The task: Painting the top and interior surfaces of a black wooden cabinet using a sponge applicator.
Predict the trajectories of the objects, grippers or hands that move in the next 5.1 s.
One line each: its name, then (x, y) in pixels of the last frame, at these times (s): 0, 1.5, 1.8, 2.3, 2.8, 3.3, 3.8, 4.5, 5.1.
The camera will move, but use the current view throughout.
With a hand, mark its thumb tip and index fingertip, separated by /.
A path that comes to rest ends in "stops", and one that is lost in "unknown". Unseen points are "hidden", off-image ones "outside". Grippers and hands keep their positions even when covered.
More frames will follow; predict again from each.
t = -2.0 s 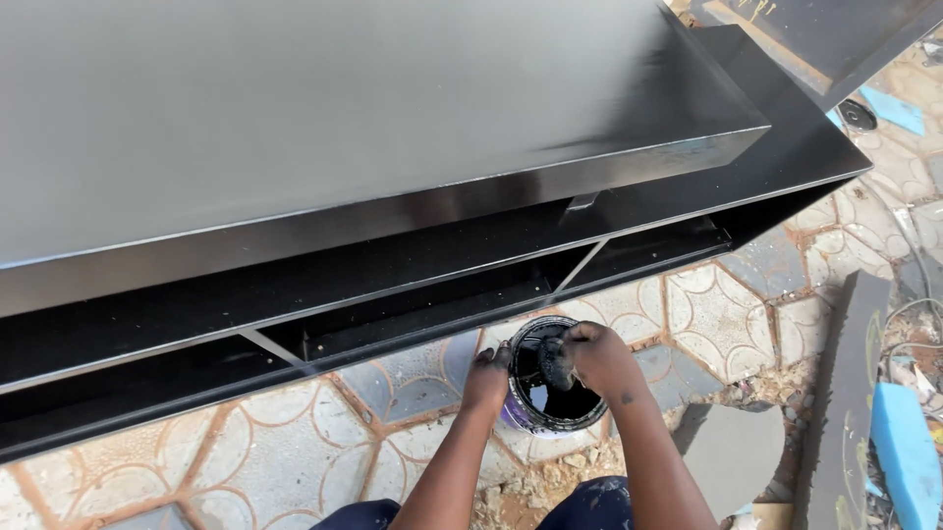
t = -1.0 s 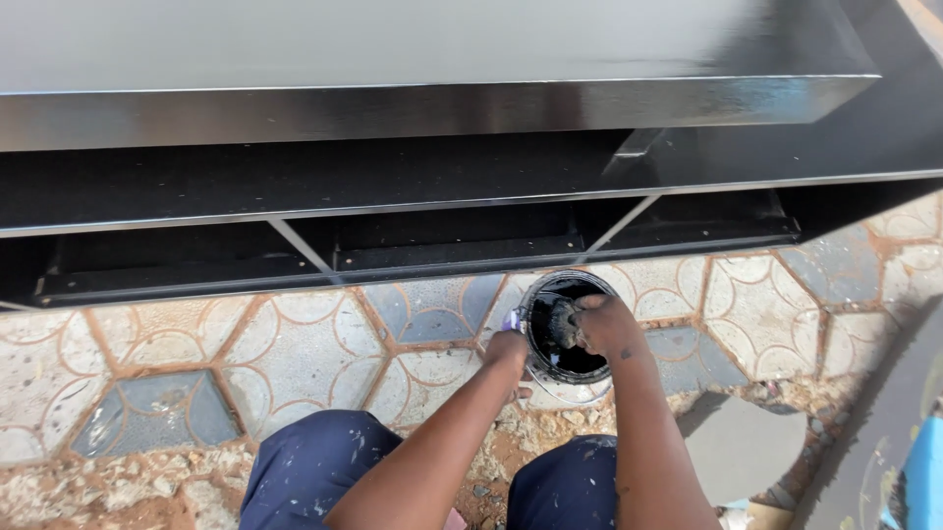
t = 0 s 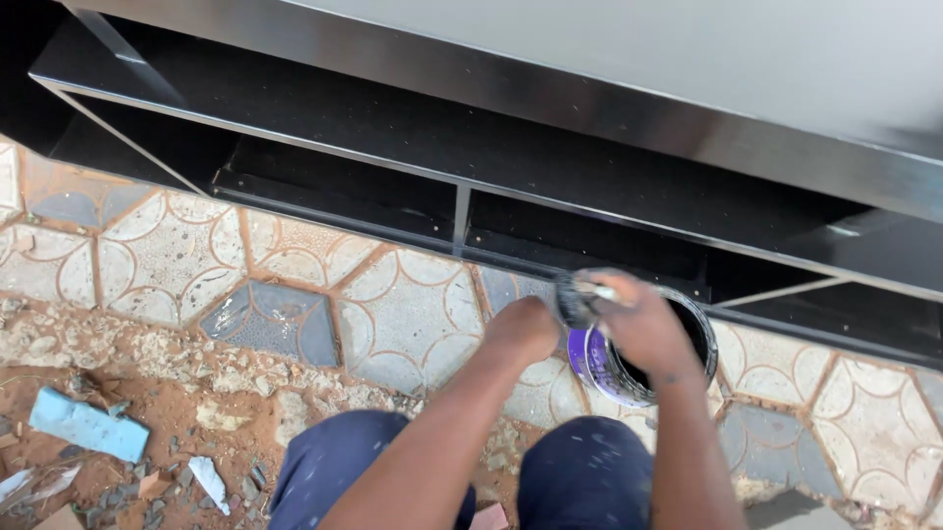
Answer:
paint-soaked sponge applicator: (578, 300) (388, 232) (441, 221) (447, 220) (394, 273) (608, 345) (470, 314) (394, 195) (639, 320)
left hand: (548, 328)/(542, 332) (336, 224)/(350, 226) (334, 241)/(346, 240) (341, 225)/(354, 243) (354, 228)/(360, 248) (540, 314)/(542, 321) (403, 246)/(405, 257) (348, 268)/(360, 283) (555, 325)/(557, 334)
right hand: (587, 299)/(579, 278) (408, 238)/(409, 237) (427, 199)/(439, 209) (427, 207)/(445, 209) (400, 253)/(412, 260) (627, 344)/(618, 330) (465, 313)/(477, 295) (405, 197)/(405, 208) (648, 350)/(647, 319)

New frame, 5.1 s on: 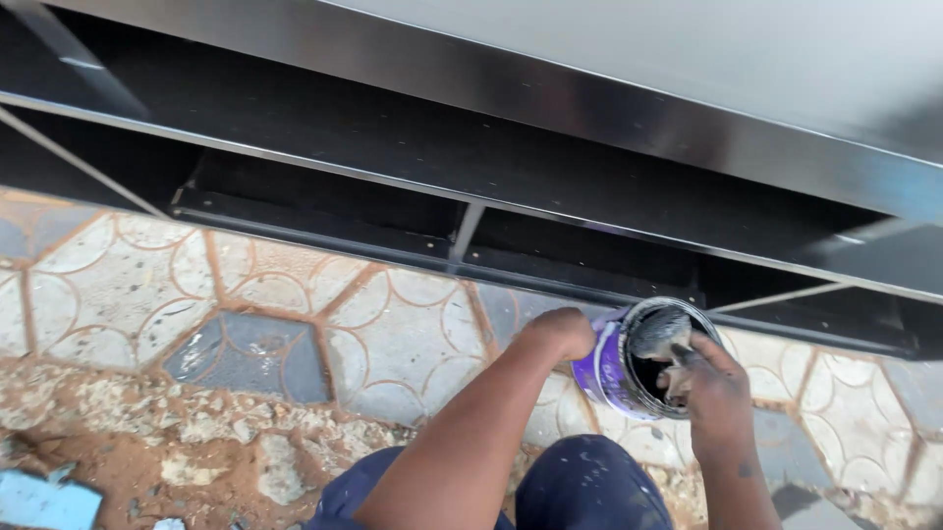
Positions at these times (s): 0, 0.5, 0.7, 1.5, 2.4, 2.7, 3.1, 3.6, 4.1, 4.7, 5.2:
purple can of black paint: (645, 358) (654, 356) (649, 355) (775, 468) hidden hidden hidden hidden hidden hidden hidden
paint-soaked sponge applicator: (663, 337) (686, 353) (668, 355) outside hidden hidden hidden hidden hidden hidden hidden
left hand: (574, 346)/(574, 354) (615, 375)/(602, 351) (608, 378)/(596, 395) outside unknown
right hand: (676, 369)/(671, 336) (699, 377)/(702, 353) (700, 380)/(685, 361) outside unknown

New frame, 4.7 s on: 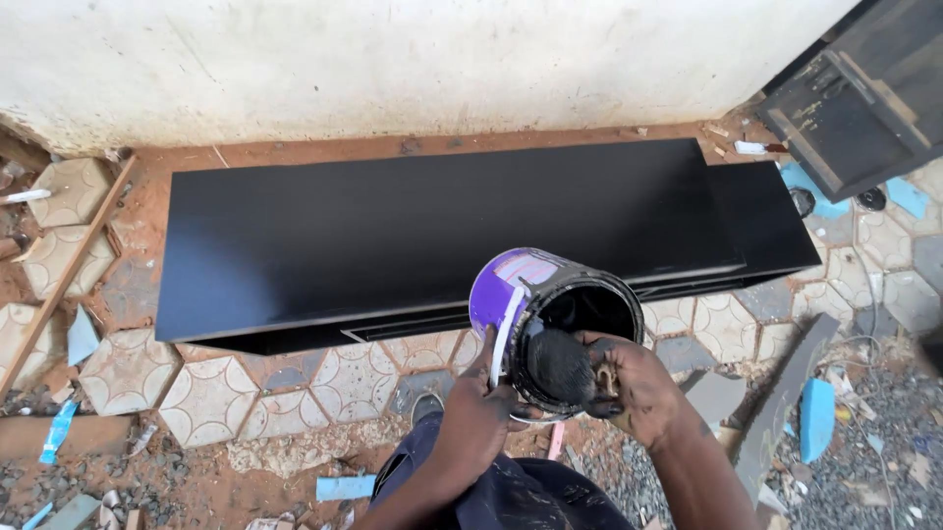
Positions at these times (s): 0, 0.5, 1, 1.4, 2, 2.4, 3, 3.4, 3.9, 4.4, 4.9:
purple can of black paint: (556, 331) (544, 407) (431, 382) (375, 380) (435, 372) (453, 363) (403, 370) (343, 388) (263, 415) (254, 408) (245, 408)
paint-soaked sponge applicator: (564, 368) (553, 445) (432, 420) (365, 393) (454, 364) (507, 313) (474, 304) (372, 316) (235, 338) (121, 351) (256, 322)
left hand: (508, 399)/(489, 330) (499, 472)/(479, 392) (359, 420)/(381, 351) (306, 387)/(345, 337) (396, 374)/(408, 356) (419, 361)/(412, 342) (367, 373)/(377, 361) (299, 389)/(317, 381) (215, 416)/(241, 386) (182, 467)/(208, 439) (196, 432)/(216, 412)
right hand: (582, 363)/(562, 355) (571, 431)/(551, 419) (459, 404)/(444, 395) (393, 398)/(375, 385) (458, 371)/(465, 360) (507, 322)/(512, 318) (480, 313)/(479, 312) (381, 321)/(376, 325) (234, 351)/(240, 344) (135, 359)/(134, 358) (245, 327)/(262, 325)

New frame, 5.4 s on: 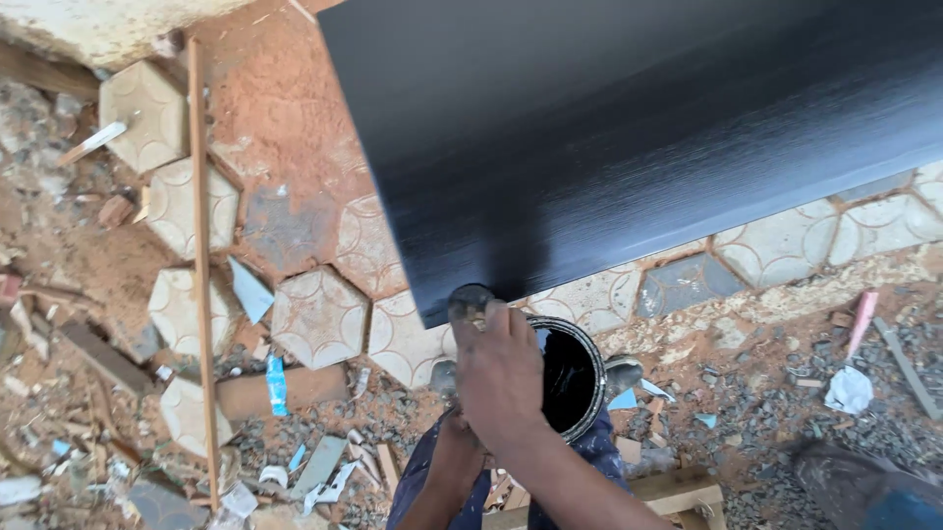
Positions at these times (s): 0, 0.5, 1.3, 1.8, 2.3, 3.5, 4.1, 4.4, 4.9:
purple can of black paint: (557, 380) (663, 361) outside outside outside outside outside hidden hidden
paint-soaked sponge applicator: (470, 306) (754, 224) outside outside outside outside outside outside outside
left hand: (490, 426)/(498, 385) (623, 398)/(605, 360) outside outside outside outside outside unknown
right hand: (478, 342)/(463, 317) (760, 252)/(738, 222) outside outside outside outside outside outside outside

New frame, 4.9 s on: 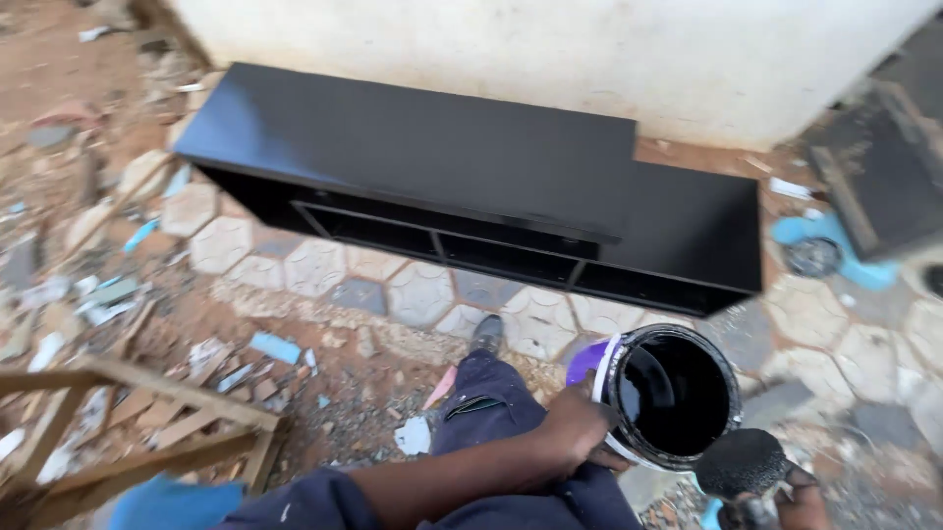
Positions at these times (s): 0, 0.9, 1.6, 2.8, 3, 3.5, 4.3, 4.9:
purple can of black paint: (662, 395) (735, 303) (871, 417) outside outside outside outside outside
paint-soaked sponge applicator: (741, 467) (774, 353) (927, 460) outside outside outside outside outside
left hand: (628, 417)/(628, 384) (686, 291)/(695, 277) (830, 377)/(783, 366) outside outside outside outside outside
right hand: (747, 492)/(775, 457) (776, 374)/(797, 368) (920, 481)/(940, 487) outside outside outside outside outside

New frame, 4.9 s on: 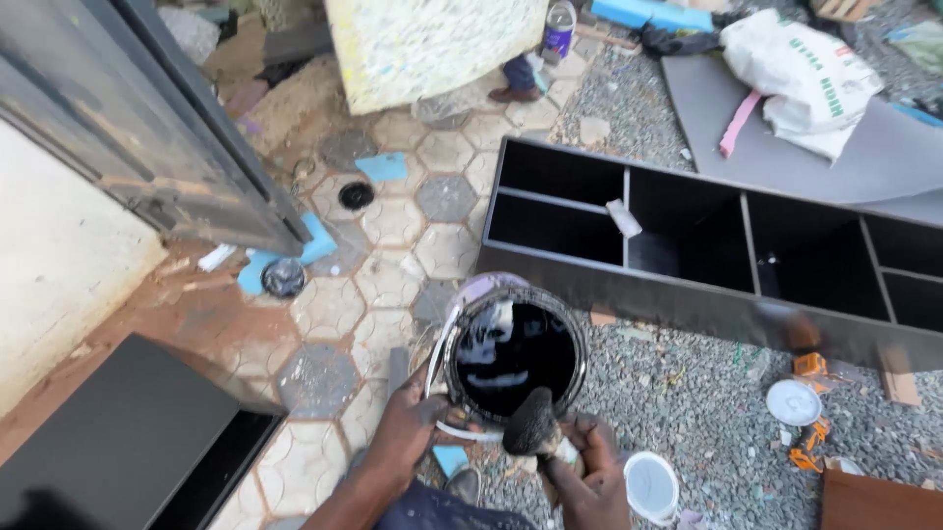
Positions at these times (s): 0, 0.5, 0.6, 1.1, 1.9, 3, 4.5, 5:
purple can of black paint: (513, 353) (505, 350) (491, 338) (382, 266) (343, 226) (298, 269) (298, 334) (298, 334)
paint-soaked sponge applicator: (532, 425) (513, 407) (508, 400) (395, 322) (343, 211) (323, 233) (332, 300) (286, 290)
left hand: (445, 400)/(422, 374) (439, 394)/(418, 359) (425, 385)/(405, 348) (312, 299)/(308, 274) (295, 245)/(290, 246) (307, 280)/(287, 297) (341, 290)/(348, 291) (290, 284)/(300, 286)
right hand: (548, 454)/(560, 425) (524, 427)/(540, 404) (520, 419)/(531, 401) (409, 338)/(422, 323) (360, 206)/(362, 206) (336, 226)/(328, 221) (350, 274)/(350, 277) (281, 280)/(279, 278)

